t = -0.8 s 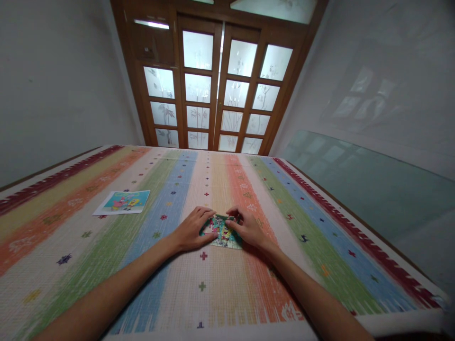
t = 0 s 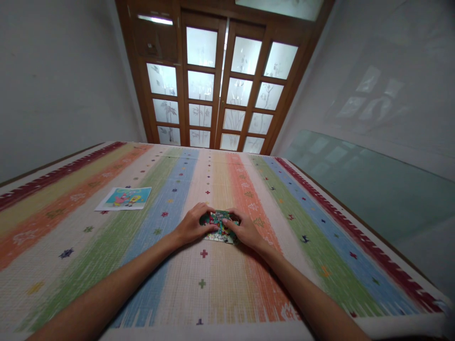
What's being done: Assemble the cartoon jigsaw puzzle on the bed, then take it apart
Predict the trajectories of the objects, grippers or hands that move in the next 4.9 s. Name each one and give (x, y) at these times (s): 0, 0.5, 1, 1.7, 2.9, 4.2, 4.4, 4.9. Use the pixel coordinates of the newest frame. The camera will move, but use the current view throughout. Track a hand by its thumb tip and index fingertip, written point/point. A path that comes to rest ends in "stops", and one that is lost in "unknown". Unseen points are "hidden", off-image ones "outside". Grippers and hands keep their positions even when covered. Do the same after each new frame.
left hand: (219, 227)/(215, 217) (214, 210)/(209, 206) (211, 204)/(205, 204) (216, 211)/(216, 209) (208, 216)/(213, 212) (215, 225)/(212, 229) (212, 223)/(210, 225) (207, 245)/(209, 238)
right hand: (223, 221)/(222, 220) (229, 209)/(227, 211) (228, 211)/(225, 209) (221, 221)/(220, 222) (220, 231)/(219, 229) (219, 227)/(220, 233) (220, 225)/(221, 231) (224, 236)/(220, 229)

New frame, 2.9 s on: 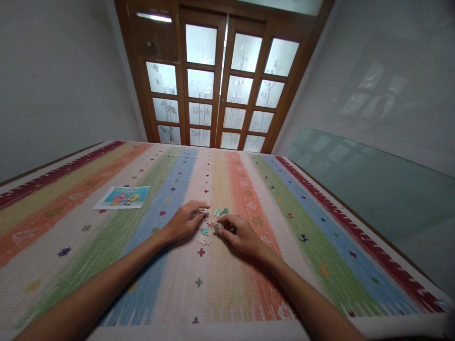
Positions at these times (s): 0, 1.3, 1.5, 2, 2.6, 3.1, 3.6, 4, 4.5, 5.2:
left hand: (205, 215)/(210, 211) (212, 224)/(209, 228) (209, 222)/(208, 224) (204, 244)/(207, 237) (200, 225)/(202, 226) (205, 217)/(205, 212) (203, 207)/(204, 213) (216, 222)/(217, 225) (202, 228)/(209, 227) (206, 230)/(209, 232)
right hand: (218, 230)/(217, 228) (217, 226)/(218, 232) (218, 224)/(218, 229) (222, 235)/(218, 228) (223, 233)/(219, 237) (229, 225)/(223, 229) (223, 224)/(218, 220) (218, 221)/(216, 223) (214, 240)/(211, 235) (213, 236)/(214, 238)

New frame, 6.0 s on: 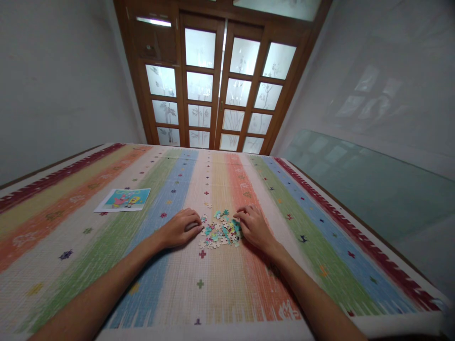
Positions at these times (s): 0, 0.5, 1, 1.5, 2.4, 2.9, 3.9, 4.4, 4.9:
cartoon jigsaw puzzle: (220, 230) (221, 229) (220, 230) (221, 232) (223, 235) (229, 237) (222, 235) stops
left hand: (202, 228)/(201, 229) (206, 231)/(211, 221) (211, 221)/(216, 213) (214, 217)/(214, 216) (215, 224)/(218, 225) (222, 234)/(228, 229) (214, 228)/(221, 231) (217, 224)/(220, 228) (222, 238)/(223, 220)
right hand: (239, 219)/(232, 219) (235, 229)/(234, 223) (228, 219)/(225, 213) (229, 219)/(229, 221) (233, 224)/(231, 225) (233, 221)/(227, 219) (226, 235)/(221, 228) (230, 228)/(226, 224) (230, 228)/(223, 223)

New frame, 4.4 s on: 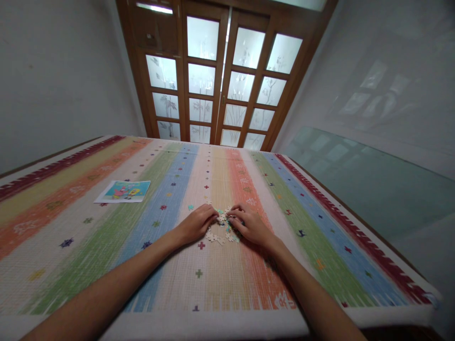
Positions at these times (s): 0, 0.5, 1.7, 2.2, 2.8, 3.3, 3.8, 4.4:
left hand: (217, 217)/(219, 221) (221, 231)/(223, 214) (230, 252)/(224, 204) (228, 230)/(228, 220) (224, 220)/(227, 219) (215, 207)/(222, 206) (227, 239)/(227, 208) (220, 219)/(221, 197)
right hand: (230, 221)/(225, 217) (229, 221)/(222, 216) (224, 210)/(220, 196) (235, 225)/(228, 206) (228, 223)/(226, 223) (234, 216)/(225, 213) (224, 235)/(220, 208) (229, 224)/(229, 224)

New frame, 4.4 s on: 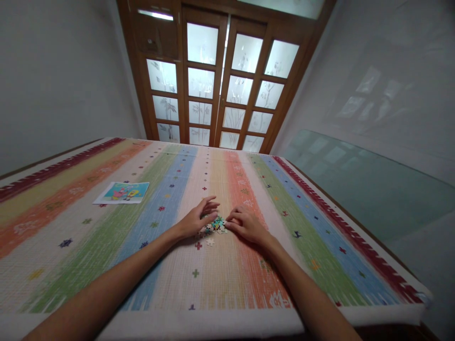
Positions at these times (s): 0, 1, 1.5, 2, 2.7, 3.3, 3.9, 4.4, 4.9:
cartoon jigsaw puzzle: (215, 226) (217, 225) (214, 223) (211, 218) (207, 221) (211, 219) (213, 222) (212, 222) hidden
left hand: (217, 220)/(218, 199) (225, 236)/(228, 219) (221, 231)/(224, 214) (215, 222)/(219, 212) (207, 216)/(212, 204) (218, 227)/(217, 206) (221, 229)/(221, 209) (220, 229)/(223, 210) (219, 226)/(224, 221)
right hand: (226, 225)/(226, 225) (232, 217)/(225, 218) (234, 215)/(228, 217) (232, 217)/(227, 221) (226, 221)/(217, 218) (227, 219)/(218, 217) (231, 216)/(223, 215) (232, 216)/(225, 217) (232, 216)/(226, 218)

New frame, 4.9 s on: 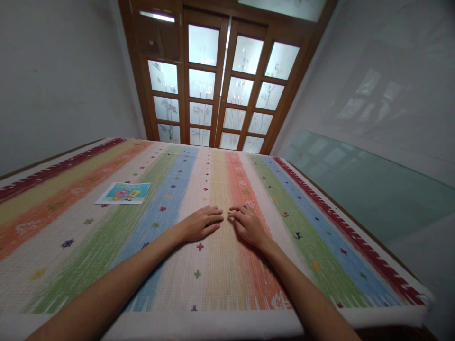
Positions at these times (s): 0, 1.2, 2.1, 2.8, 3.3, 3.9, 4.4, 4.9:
left hand: (220, 227)/(225, 222) (180, 193)/(180, 192) (150, 191)/(152, 189) (181, 198)/(181, 191) (179, 200)/(181, 190) (158, 189)/(162, 184) (208, 228)/(215, 210) (205, 232)/(213, 215)
right hand: (233, 217)/(227, 219) (235, 219)/(228, 223) (234, 219)/(229, 223) (235, 220)/(229, 223) (235, 220)/(228, 223) (235, 220)/(228, 223) (228, 223)/(220, 219) (222, 233)/(216, 216)

